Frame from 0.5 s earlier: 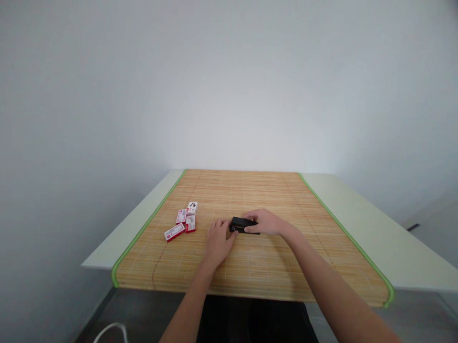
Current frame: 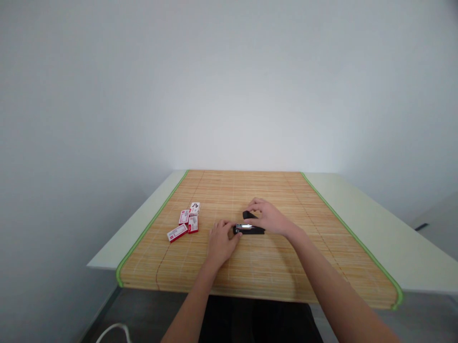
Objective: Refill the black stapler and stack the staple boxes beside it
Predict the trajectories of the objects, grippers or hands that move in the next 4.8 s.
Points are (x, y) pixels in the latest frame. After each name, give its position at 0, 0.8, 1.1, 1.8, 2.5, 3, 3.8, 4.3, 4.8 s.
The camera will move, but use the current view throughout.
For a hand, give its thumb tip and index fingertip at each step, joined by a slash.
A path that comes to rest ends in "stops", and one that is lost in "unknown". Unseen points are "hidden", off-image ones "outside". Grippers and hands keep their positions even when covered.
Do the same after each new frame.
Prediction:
black stapler: (249, 227) (260, 228) stops
red and white staple box: (193, 224) (193, 224) (193, 224) (209, 233) (256, 250) (256, 249) (259, 250) (241, 250) (252, 251)
left hand: (239, 234)/(238, 225) (240, 233)/(238, 224) (237, 231)/(235, 221) (208, 240)/(206, 232) (249, 260)/(247, 245) (251, 259)/(248, 245) (240, 258)/(238, 246) stops
right hand: (246, 222)/(246, 217) (291, 229)/(286, 221) (292, 231)/(290, 218) (297, 230)/(296, 217) (270, 255)/(265, 252) (267, 259)/(264, 243) (274, 256)/(269, 243) (248, 249)/(246, 252) (262, 245)/(262, 249)

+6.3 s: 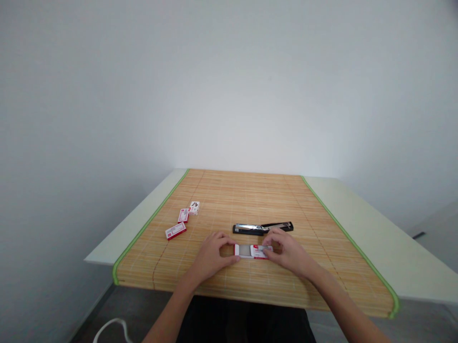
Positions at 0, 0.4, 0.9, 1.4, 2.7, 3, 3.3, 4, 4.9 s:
black stapler: (259, 229) (259, 229) (252, 228) (251, 228) (258, 230) (258, 231) (249, 227) stops
strip of staples: (263, 248) (243, 224) (245, 228) (243, 228) hidden hidden hidden hidden hidden
left hand: (239, 259)/(237, 247) (237, 235)/(235, 227) (239, 236)/(238, 227) (238, 236)/(238, 227) (239, 236)/(238, 227) (238, 236)/(239, 227) (238, 236)/(239, 227) (233, 234)/(233, 224) (244, 261)/(242, 246)
right hand: (266, 250)/(266, 250) (247, 225)/(247, 224) (244, 229)/(245, 227) (244, 228)/(245, 228) (292, 234)/(287, 223) (283, 227)/(280, 222) (248, 228)/(247, 221) (270, 247)/(269, 237) (261, 259)/(258, 250)

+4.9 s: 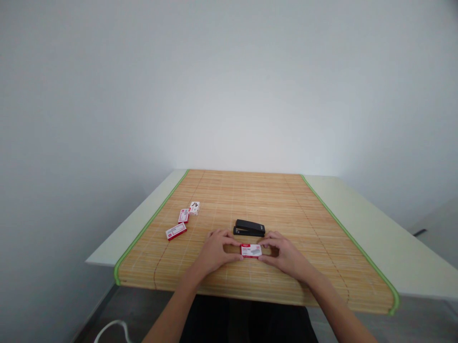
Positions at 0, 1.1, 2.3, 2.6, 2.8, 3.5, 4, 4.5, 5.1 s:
black stapler: (250, 228) (265, 238) (263, 242) stops
red and white staple box: (251, 251) (244, 247) (246, 247) (243, 243) (243, 244) (253, 252) (255, 254) (250, 250) (247, 249)
left hand: (244, 260)/(242, 246) (247, 260)/(238, 240) (247, 256)/(243, 244) (248, 259)/(236, 249) (247, 257)/(238, 236) (249, 269)/(256, 241) (250, 271)/(255, 245) (253, 274)/(253, 234) (242, 261)/(246, 232)
right hand: (261, 258)/(259, 249) (264, 258)/(271, 231) (265, 263)/(273, 230) (265, 264)/(273, 230) (265, 264)/(273, 229) (268, 268)/(269, 230) (268, 269)/(268, 231) (270, 271)/(273, 229) (270, 267)/(269, 237)

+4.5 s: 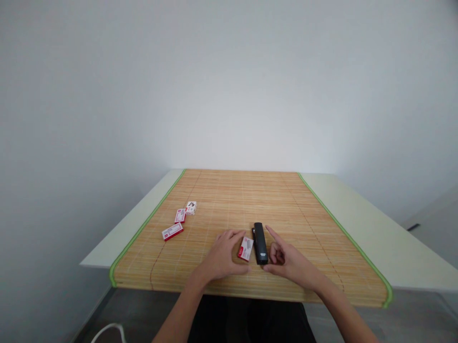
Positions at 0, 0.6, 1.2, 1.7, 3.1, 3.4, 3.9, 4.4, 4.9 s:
red and white staple box: (245, 249) (241, 248) (252, 251) (251, 252) (255, 262) stops
red and white staple box: (172, 231) (172, 231) (172, 231) (172, 231) (198, 232) (200, 232) (250, 249) (254, 251) (254, 251)
left hand: (250, 273)/(250, 233) (239, 260)/(243, 231) (254, 267)/(249, 241) (253, 270)/(248, 237) (200, 238)/(201, 221) (202, 238)/(198, 224) (249, 264)/(249, 236) (253, 267)/(254, 239) (254, 266)/(254, 239)
right hand: (267, 269)/(269, 228) (267, 266)/(266, 236) (267, 265)/(270, 257) (268, 266)/(269, 250) (267, 264)/(269, 235) (267, 264)/(268, 234) (268, 265)/(269, 249) (267, 266)/(270, 259) (266, 266)/(270, 259)

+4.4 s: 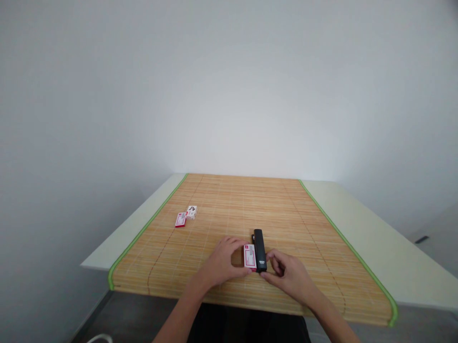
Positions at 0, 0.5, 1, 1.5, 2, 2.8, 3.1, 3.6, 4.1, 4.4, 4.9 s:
red and white staple box: (250, 256) (250, 256) (249, 256) (254, 265) stops
red and white staple box: (180, 219) (180, 219) (180, 219) (180, 219) (185, 231) (250, 253) stops
left hand: (251, 274)/(252, 245) (251, 272)/(253, 245) (253, 281)/(250, 241) (182, 226)/(176, 212) (187, 236)/(182, 226) (250, 271)/(248, 242) (252, 273)/(250, 242) (253, 273)/(251, 243) (253, 273)/(250, 242) (232, 246)/(226, 225) (199, 215)/(197, 206)
right hand: (266, 274)/(268, 266) (264, 273)/(269, 266) (265, 273)/(268, 265) (266, 274)/(266, 258) (266, 273)/(266, 256) (265, 274)/(267, 259) (264, 274)/(269, 267) (264, 273)/(269, 271) (266, 274)/(270, 272) (266, 277)/(272, 268) (265, 275)/(272, 268)

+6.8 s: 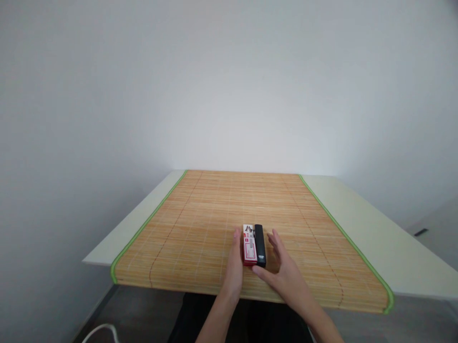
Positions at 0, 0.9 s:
black stapler: (260, 245) (302, 241)
red and white staple box: (250, 265) (300, 260)
red and white staple box: (250, 262) (299, 257)
red and white staple box: (250, 249) (296, 246)
small white staple box: (248, 231) (287, 228)
left hand: (239, 232)/(250, 228) (286, 227)/(295, 226)
right hand: (256, 266)/(273, 231) (300, 260)/(303, 232)

